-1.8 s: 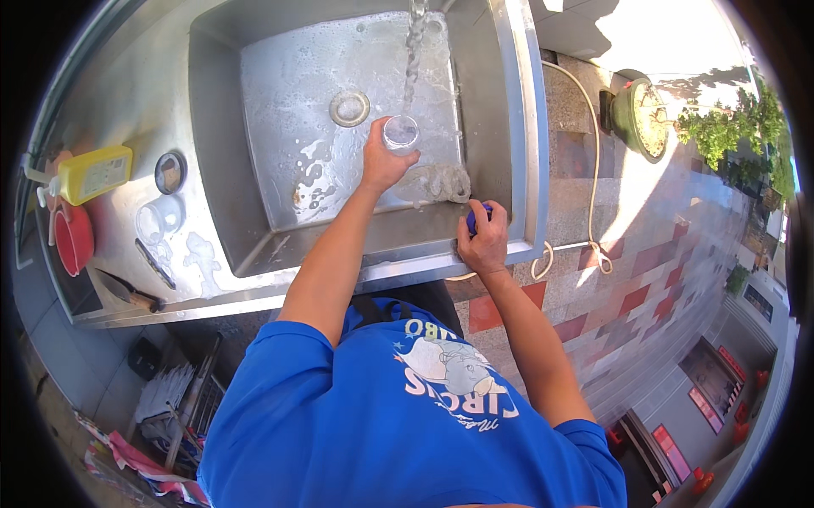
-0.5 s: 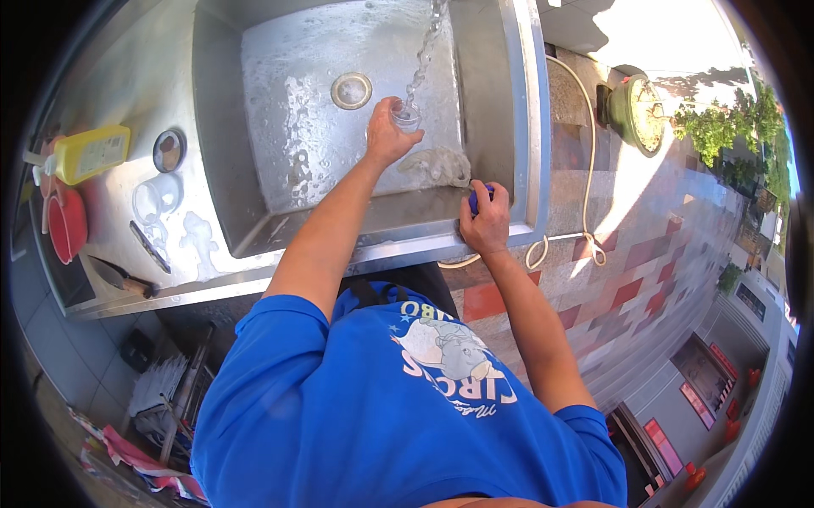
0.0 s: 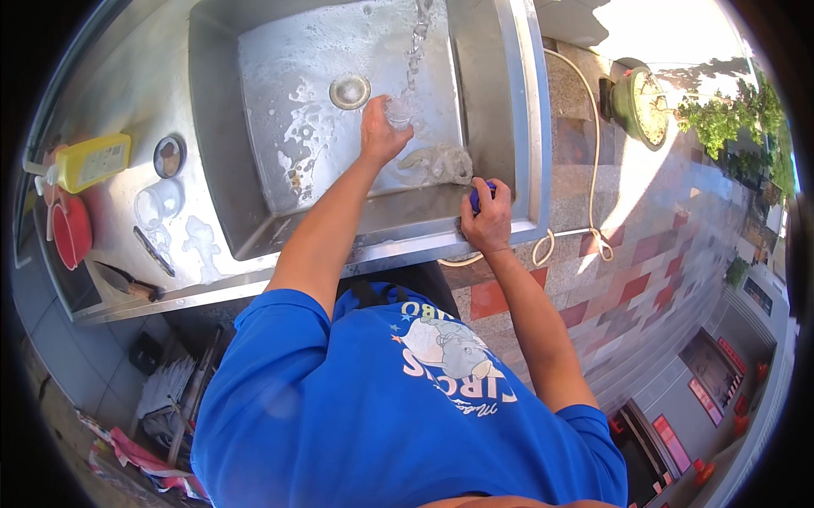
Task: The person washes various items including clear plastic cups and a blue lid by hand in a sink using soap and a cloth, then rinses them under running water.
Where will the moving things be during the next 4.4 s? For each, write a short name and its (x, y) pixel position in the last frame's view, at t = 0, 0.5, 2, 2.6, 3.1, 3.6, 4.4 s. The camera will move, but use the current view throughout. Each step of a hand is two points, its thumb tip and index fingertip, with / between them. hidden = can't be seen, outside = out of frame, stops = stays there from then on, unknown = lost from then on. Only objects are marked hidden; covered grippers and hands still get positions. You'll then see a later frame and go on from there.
clear plastic jar with blue and yellow label: (398, 114) (403, 113) (392, 112) (377, 112) (391, 105) (401, 120) (399, 119)
blue jar lid: (481, 197) (480, 195) (412, 130) (423, 120) (439, 146) (444, 186) (456, 190)
left hand: (413, 126)/(390, 98) (414, 133)/(393, 105) (369, 91)/(387, 91) (385, 94)/(373, 105) (418, 116)/(396, 106) (410, 137)/(385, 113) (416, 137)/(389, 112)
right hand: (467, 200)/(476, 180) (466, 207)/(474, 186) (399, 123)/(425, 106) (427, 98)/(416, 99) (449, 123)/(434, 126) (442, 164)/(438, 164) (443, 185)/(444, 176)

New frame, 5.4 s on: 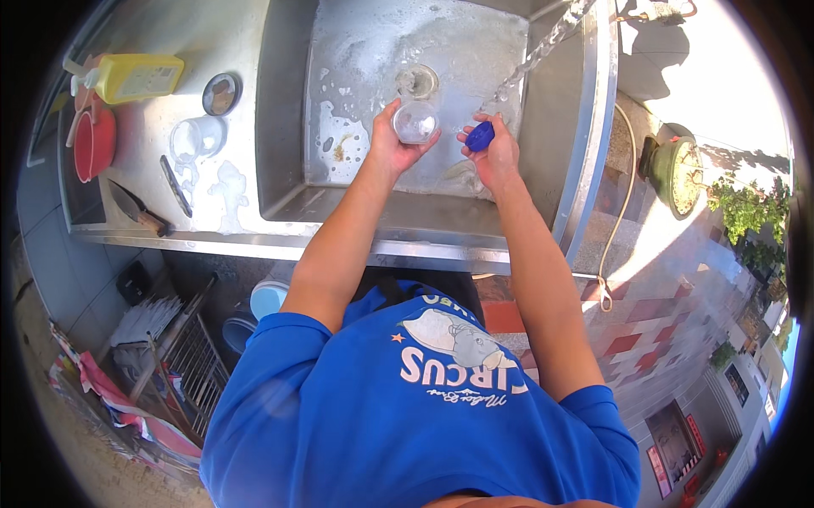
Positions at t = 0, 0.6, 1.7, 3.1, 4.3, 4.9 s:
clear plastic jar with blue and yellow label: (415, 121) (390, 122) (471, 123) (462, 100) (466, 126) (478, 122)
blue jar lid: (480, 136) (475, 115) (500, 206) (518, 223) stops
left hand: (397, 101)/(419, 102) (365, 105)/(392, 101) (481, 143)/(456, 115) (477, 122)/(446, 91) (470, 96)/(477, 103) (480, 102)/(469, 109)
right hand: (493, 117)/(476, 118) (489, 92)/(474, 98) (491, 196)/(494, 203) (501, 227)/(512, 226) (511, 220)/(519, 218) (509, 227)/(518, 227)

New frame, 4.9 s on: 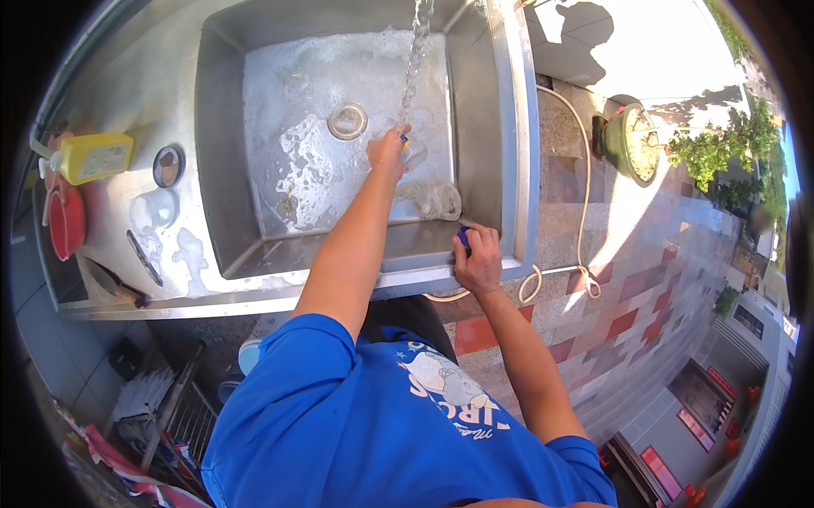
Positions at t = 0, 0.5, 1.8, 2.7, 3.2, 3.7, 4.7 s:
clear plastic jar with blue and yellow label: (407, 145) (391, 139) (364, 171) (395, 138) (383, 137) (373, 180) (348, 205)
blue jar lid: (464, 237) (456, 231) (401, 129) (449, 203) (447, 197) (425, 173) (388, 142)
left hand: (403, 125)/(396, 135) (406, 156)/(378, 127) (354, 139)/(363, 144) (409, 159)/(377, 123) (413, 152)/(374, 121) (361, 149)/(385, 154) (369, 211)/(329, 164)
right hand: (456, 239)/(465, 237) (449, 230)/(455, 225) (410, 107)/(396, 121) (437, 209)/(444, 186) (438, 211)/(450, 185) (429, 155)/(416, 162) (384, 134)/(387, 140)

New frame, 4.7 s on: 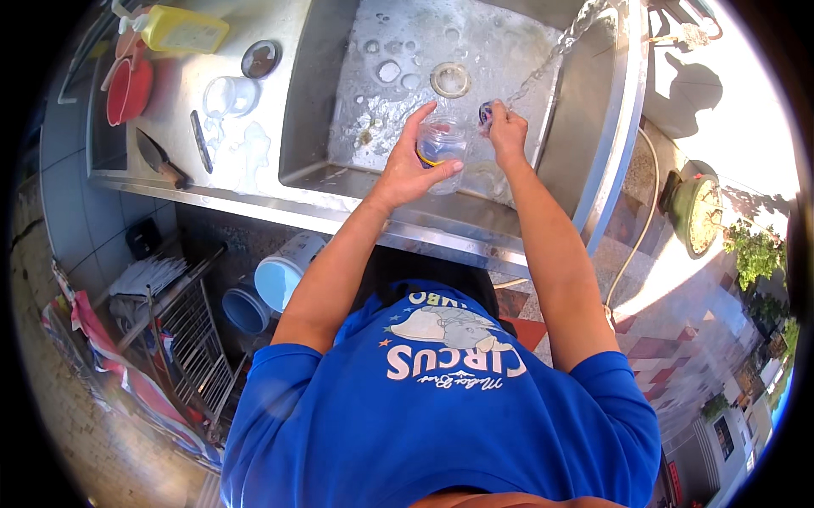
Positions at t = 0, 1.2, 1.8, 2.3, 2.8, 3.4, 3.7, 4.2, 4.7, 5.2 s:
clear plastic jar with blue and yellow label: (441, 155) (460, 151) (440, 139) (448, 120) (491, 110) (486, 112) (492, 105) (461, 149) (427, 146) (321, 68)
blue jar lid: (487, 116) (497, 120) (496, 120) (499, 106) (520, 163) (514, 175) (515, 174) (496, 113) (481, 130) (439, 135)
left hand: (461, 168)/(436, 111) (447, 158)/(439, 147) (442, 151)/(417, 135) (454, 134)/(441, 98) (497, 87)/(492, 94) (501, 127)/(480, 100) (503, 120)/(483, 88) (479, 127)/(435, 120) (438, 115)/(439, 127) (335, 67)/(319, 44)
right hand: (486, 107)/(487, 114) (491, 117)/(487, 123) (483, 117)/(491, 121) (487, 103)/(492, 100) (538, 153)/(521, 153) (528, 163)/(514, 165) (517, 165)/(520, 160) (505, 95)/(494, 104) (482, 108)/(477, 116) (433, 143)/(447, 117)

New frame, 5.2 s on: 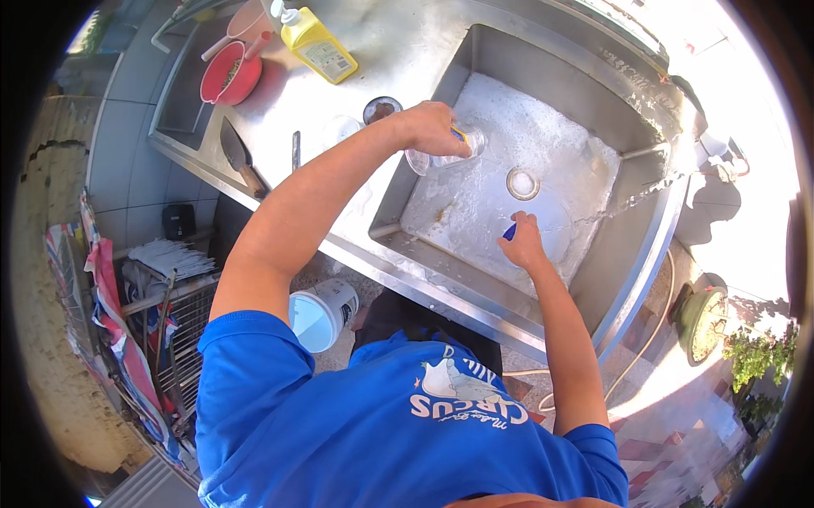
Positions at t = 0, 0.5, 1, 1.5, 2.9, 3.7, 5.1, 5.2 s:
clear plastic jar with blue and yellow label: (445, 147) (298, 107) (272, 94) (260, 82) (266, 97) stops
blue jar lid: (510, 231) (477, 138) (307, 99) (314, 97) stops
clear plastic cup: (343, 131) (343, 131) (343, 131) (343, 131) (481, 241) (510, 249) (558, 216) (558, 224)
dark brown round lid: (382, 110) (382, 110) (382, 110) (382, 112) (561, 214) (553, 224) (566, 315) (563, 318)
left hand: (466, 156)/(448, 123) (299, 104)/(296, 88) (274, 90)/(267, 80) (272, 82)/(255, 72) (491, 262)/(475, 217) (516, 270)/(507, 222) (562, 242)/(560, 201) (562, 241)/(558, 201)
right hand: (504, 237)/(520, 217) (455, 148)/(486, 129) (307, 114)/(316, 90) (375, 102)/(369, 79) (545, 214)/(569, 216) (572, 220)/(557, 211) (560, 320)/(580, 310) (560, 322)/(578, 313)

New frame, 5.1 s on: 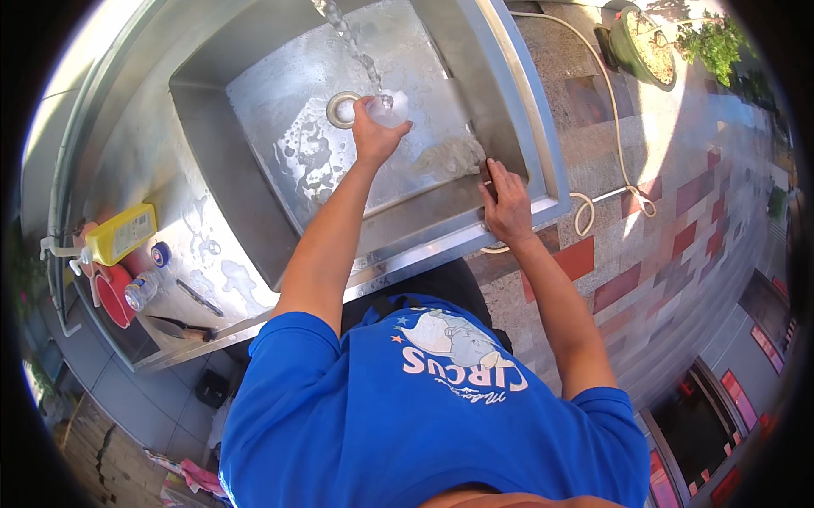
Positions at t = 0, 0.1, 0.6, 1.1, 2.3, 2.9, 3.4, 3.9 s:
clear plastic cup: (385, 110) (395, 115) (403, 116) (400, 129) (395, 122) (404, 130) (422, 147) (397, 121)
left hand: (413, 124)/(373, 98) (414, 123)/(373, 100) (417, 118)/(394, 116) (381, 110)/(402, 114) (417, 134)/(379, 109) (421, 140)/(385, 121) (401, 120)/(426, 129) (416, 136)/(380, 109)

